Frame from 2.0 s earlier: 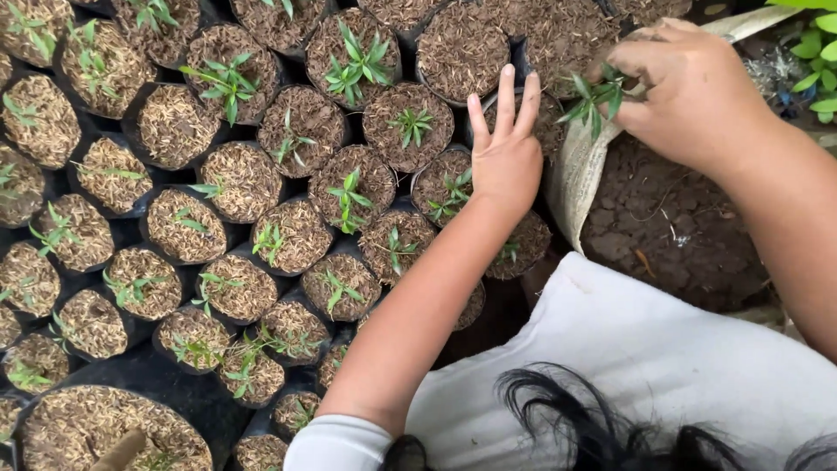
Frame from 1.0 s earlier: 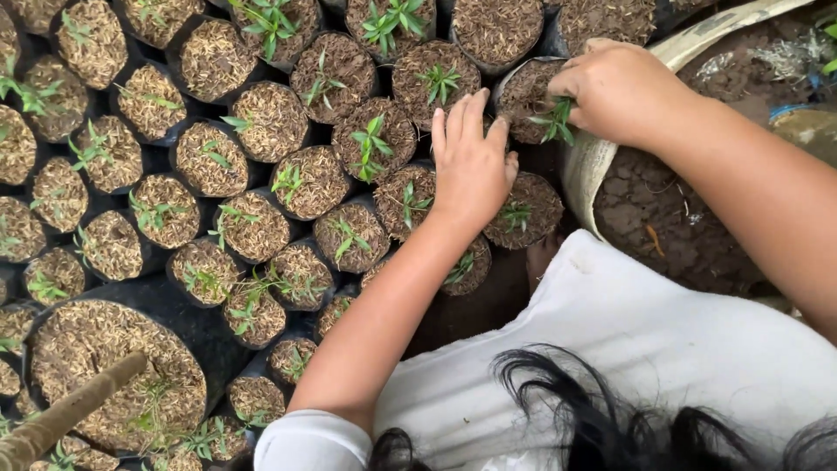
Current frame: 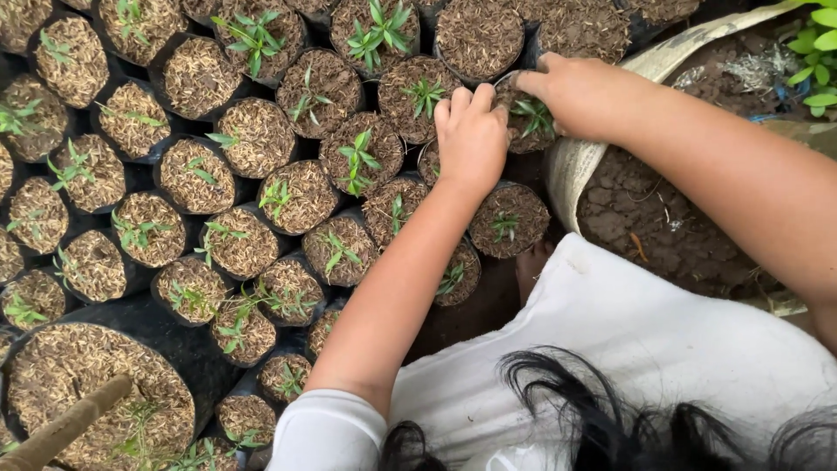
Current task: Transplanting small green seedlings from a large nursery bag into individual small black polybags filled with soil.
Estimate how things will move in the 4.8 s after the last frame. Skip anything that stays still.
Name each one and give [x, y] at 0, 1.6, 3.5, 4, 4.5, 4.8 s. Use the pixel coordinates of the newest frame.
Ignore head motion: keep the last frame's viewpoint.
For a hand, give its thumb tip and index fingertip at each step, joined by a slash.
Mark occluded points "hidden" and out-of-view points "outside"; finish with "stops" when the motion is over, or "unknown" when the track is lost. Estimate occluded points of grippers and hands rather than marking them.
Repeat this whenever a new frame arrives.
small green seedling: [534, 115] [514, 117] hidden hidden [537, 48] [537, 48]
left hand: [502, 127]/[497, 119] [491, 129]/[489, 130] outside [170, 444]/[168, 444] outside [149, 455]/[160, 407]
right hand: [568, 124]/[524, 82] [556, 117]/[548, 110] unknown

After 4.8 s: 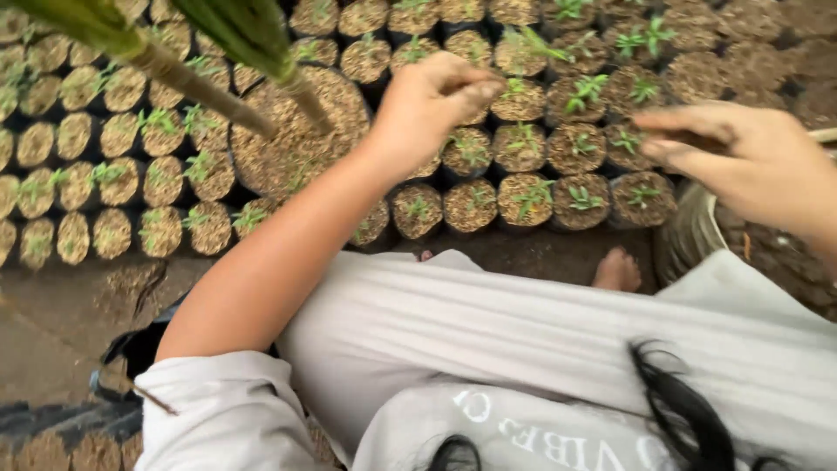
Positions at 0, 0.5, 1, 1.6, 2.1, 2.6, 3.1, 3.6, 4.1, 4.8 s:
small green seedling: [539, 47] [688, 114] [772, 81] outside [833, 78] outside outside [819, 84] [773, 79] [738, 80]
left hand: [490, 90]/[494, 83] [647, 152]/[644, 155] [667, 97]/[650, 86] [708, 110]/[714, 80] [717, 132]/[717, 80] [715, 144]/[700, 102] [720, 140]/[692, 103] [724, 132]/[698, 99] [718, 131]/[697, 96] [719, 131]/[703, 92]
right hand: [663, 159]/[646, 126] [686, 140]/[666, 127] outside [830, 63]/[821, 61] [821, 86]/[821, 70] [824, 78]/[818, 65] [822, 93]/[819, 84] [805, 89]/[801, 81] [776, 86]/[781, 73] [745, 91]/[745, 78]

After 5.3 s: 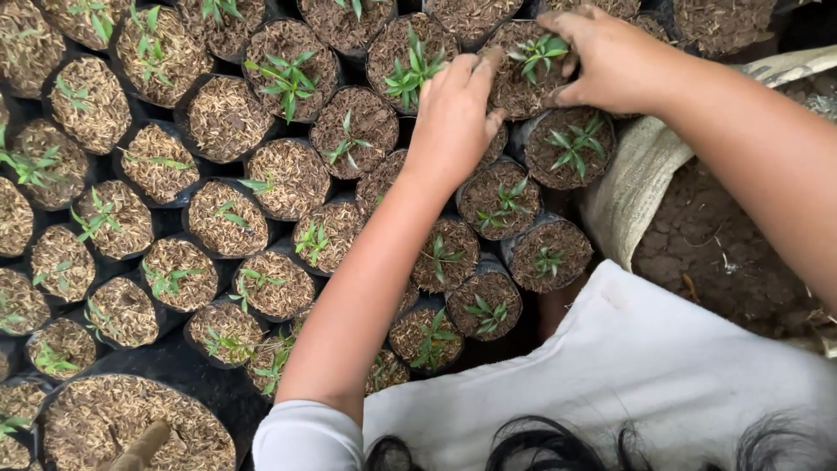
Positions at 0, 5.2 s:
left hand: [495, 112]/[496, 44] [165, 470]/[156, 470]

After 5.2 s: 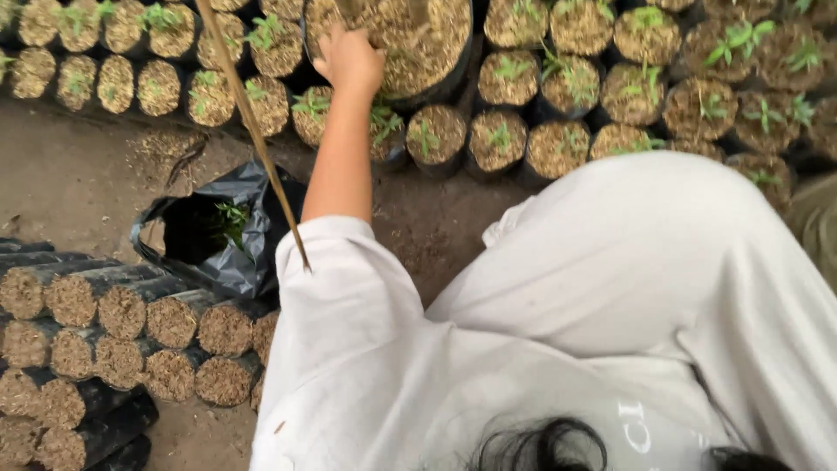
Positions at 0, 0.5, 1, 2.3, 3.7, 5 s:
light green seedling with long root: hidden hidden [558, 22] outside outside outside
left hand: [382, 52]/[371, 45] [403, 38]/[391, 16] [538, 7]/outside outside outside outside

